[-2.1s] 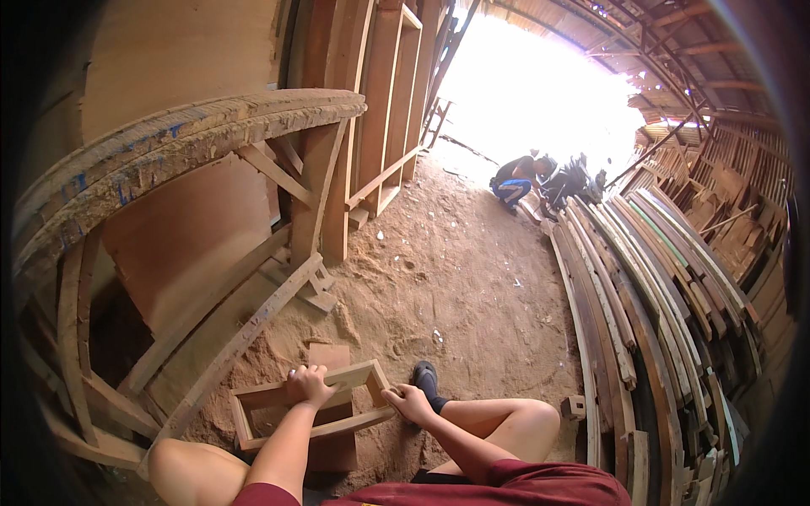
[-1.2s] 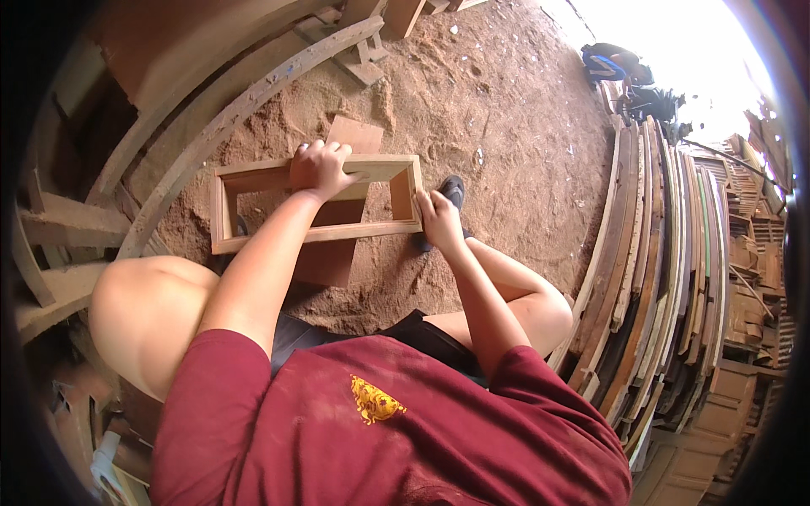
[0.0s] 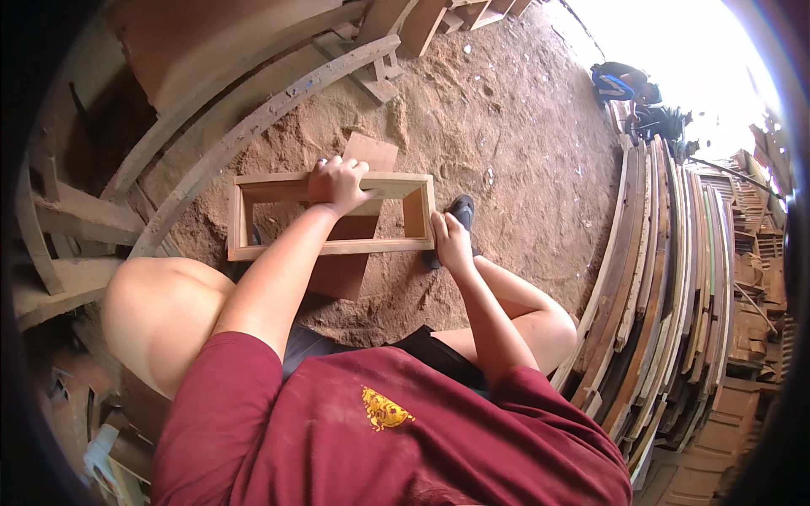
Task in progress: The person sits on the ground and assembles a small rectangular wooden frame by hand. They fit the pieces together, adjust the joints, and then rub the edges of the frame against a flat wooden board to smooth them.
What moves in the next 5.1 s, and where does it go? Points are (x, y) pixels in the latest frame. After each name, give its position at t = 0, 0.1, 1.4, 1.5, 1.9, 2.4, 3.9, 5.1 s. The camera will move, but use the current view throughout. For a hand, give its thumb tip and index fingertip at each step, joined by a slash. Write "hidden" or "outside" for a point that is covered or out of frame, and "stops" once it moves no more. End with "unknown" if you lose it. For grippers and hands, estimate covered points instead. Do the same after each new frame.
rectangular wooden frame: (333, 216) (332, 214) (335, 213) (334, 213) (334, 213) (334, 212) (332, 214) (348, 196)
small piece of sandpaper: (437, 225) (434, 214) (434, 224) (435, 241) (435, 239) (436, 236) (431, 232) (441, 265)
left hand: (377, 192)/(361, 172) (377, 191)/(360, 172) (378, 191)/(364, 171) (377, 192)/(363, 171) (378, 192)/(363, 172) (376, 192)/(364, 172) (375, 191)/(359, 170) (337, 165)/(323, 150)
right hand: (435, 215)/(439, 226) (435, 206)/(437, 217) (434, 214)/(442, 226) (435, 232)/(444, 244) (433, 228)/(441, 239) (434, 226)/(443, 237) (430, 222)/(439, 233) (436, 260)/(446, 263)

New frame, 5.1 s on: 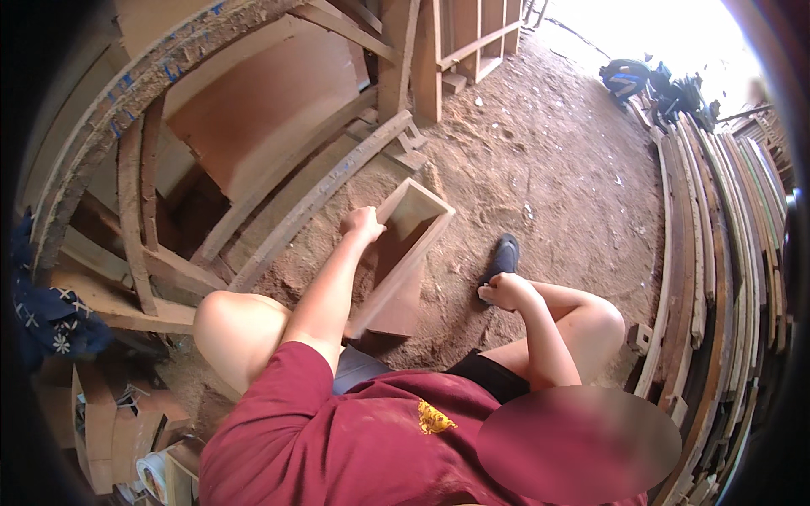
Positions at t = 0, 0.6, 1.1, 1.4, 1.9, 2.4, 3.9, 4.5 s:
rectangular wooden frame: (399, 253) (408, 243) (413, 260) (408, 265) (416, 267) (423, 267) (413, 268) (416, 270)
small piece of sandpaper: (486, 296) (463, 271) (458, 230) (440, 229) (429, 205) (438, 207) (427, 210) (430, 200)
left hand: (384, 229)/(371, 219) (383, 225)/(364, 202) (385, 232)/(358, 221) (372, 197)/(361, 192) (393, 199)/(379, 186) (402, 198)/(394, 186) stops
right hand: (479, 292)/(493, 294) (456, 272)/(466, 275) (444, 209)/(452, 223) (435, 210)/(440, 207) (422, 195)/(431, 191) (436, 188)/(443, 185) (423, 192)/(428, 198) (427, 181)/(433, 188)

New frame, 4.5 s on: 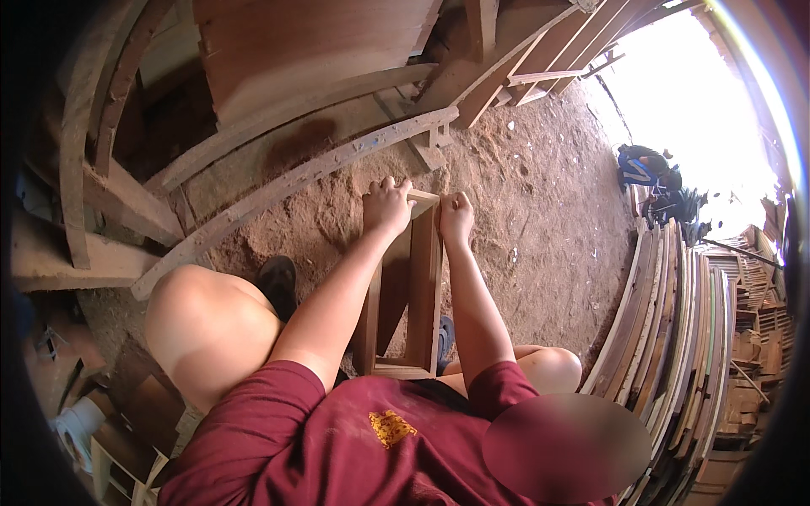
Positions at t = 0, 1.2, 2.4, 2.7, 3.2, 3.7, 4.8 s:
right hand: (445, 195)/(447, 203) (439, 200)/(441, 207) (437, 206)/(440, 218) (444, 192)/(445, 202) (438, 196)/(442, 204) (439, 200)/(443, 208) (438, 193)/(439, 202)

